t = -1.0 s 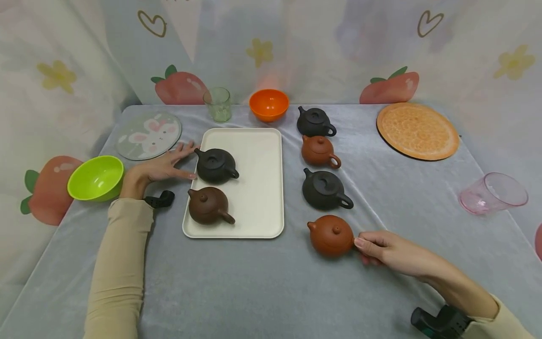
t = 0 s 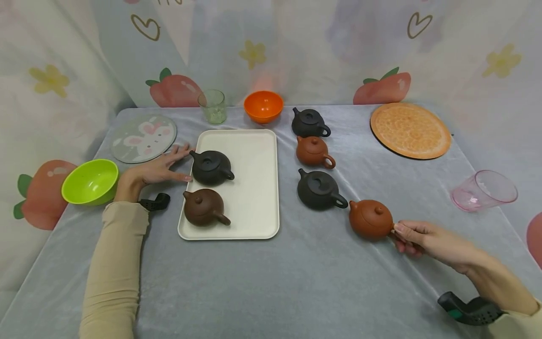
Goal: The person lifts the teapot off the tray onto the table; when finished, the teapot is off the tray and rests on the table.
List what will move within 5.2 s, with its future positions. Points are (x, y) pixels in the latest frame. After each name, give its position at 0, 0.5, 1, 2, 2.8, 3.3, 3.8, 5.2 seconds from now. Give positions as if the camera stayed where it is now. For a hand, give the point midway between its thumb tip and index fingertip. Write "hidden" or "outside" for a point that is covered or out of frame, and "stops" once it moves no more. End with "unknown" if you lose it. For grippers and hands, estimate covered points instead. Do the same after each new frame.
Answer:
round reddish-orange clay teapot: (371, 219) (374, 196) (365, 172) (351, 134) (345, 124) stops
right hand: (402, 241) (403, 215) (389, 185) (367, 145) (360, 132) (362, 136) (351, 138) (242, 180)

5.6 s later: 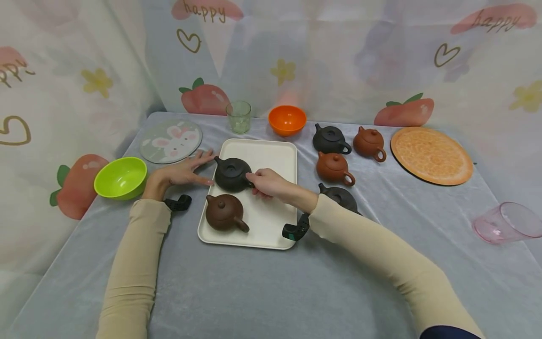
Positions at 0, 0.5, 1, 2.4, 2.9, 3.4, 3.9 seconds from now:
flat black clay teapot: (233, 174) (233, 174) (235, 175) (254, 182) (260, 188) (264, 195) (271, 202)
right hand: (249, 183) (245, 183) (248, 183) (272, 193) (279, 200) (285, 209) (294, 217)

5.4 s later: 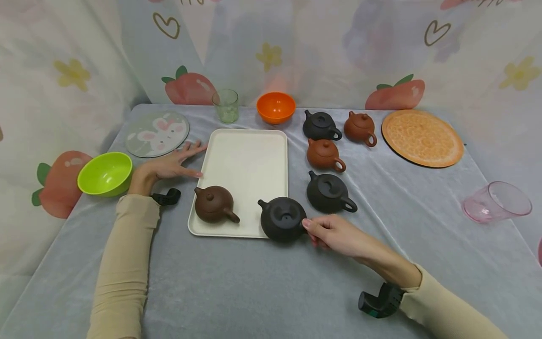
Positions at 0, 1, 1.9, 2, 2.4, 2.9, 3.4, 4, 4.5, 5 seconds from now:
flat black clay teapot: (284, 218) (309, 230) (337, 241) (339, 242) (351, 242) (370, 238) (382, 232) (383, 209) (376, 182) (368, 165)
right hand: (310, 236) (339, 250) (369, 266) (371, 267) (382, 269) (402, 266) (413, 258) (411, 231) (398, 197) (387, 178)

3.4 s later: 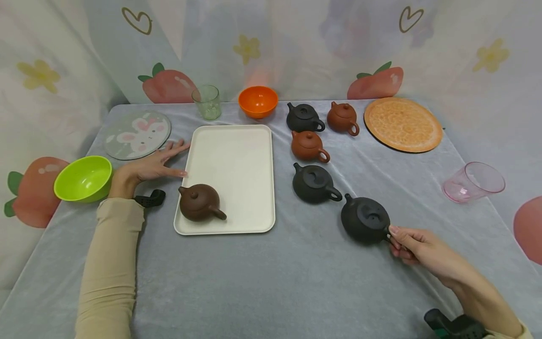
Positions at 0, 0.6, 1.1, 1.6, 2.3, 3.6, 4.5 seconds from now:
flat black clay teapot: (366, 219) (366, 197) (358, 171) (350, 155) (347, 149) stops
right hand: (397, 243) (394, 217) (381, 185) (370, 167) (366, 160) (376, 167) (312, 210)

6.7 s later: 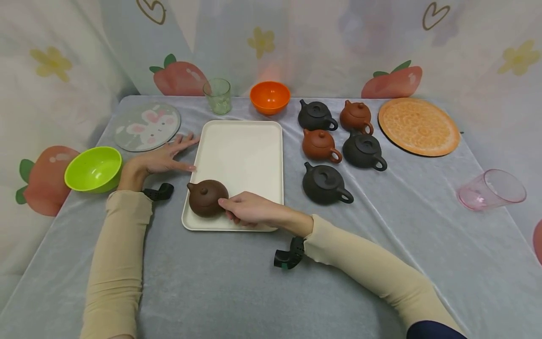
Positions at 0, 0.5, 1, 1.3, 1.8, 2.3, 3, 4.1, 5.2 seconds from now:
round dark brown clay teapot: (208, 198) (209, 198) (211, 199) (214, 198) (221, 197) (232, 199) (245, 203) (271, 212) (302, 224)
right hand: (225, 214) (226, 214) (230, 214) (233, 214) (242, 213) (253, 216) (268, 221) (297, 232) (330, 247)

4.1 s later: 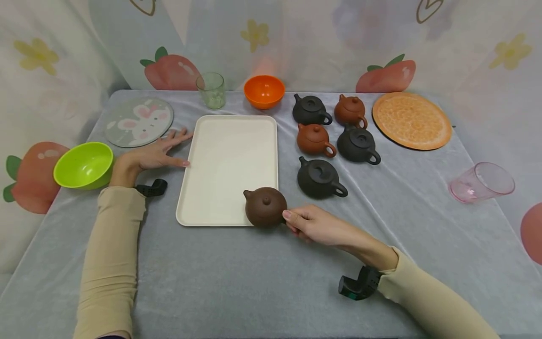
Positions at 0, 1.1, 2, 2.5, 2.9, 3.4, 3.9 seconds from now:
round dark brown clay teapot: (266, 207) (297, 219) (336, 224) (355, 223) (368, 214) (367, 192) (364, 179)
right hand: (292, 227) (325, 242) (365, 248) (385, 249) (397, 240) (390, 214) (386, 197)

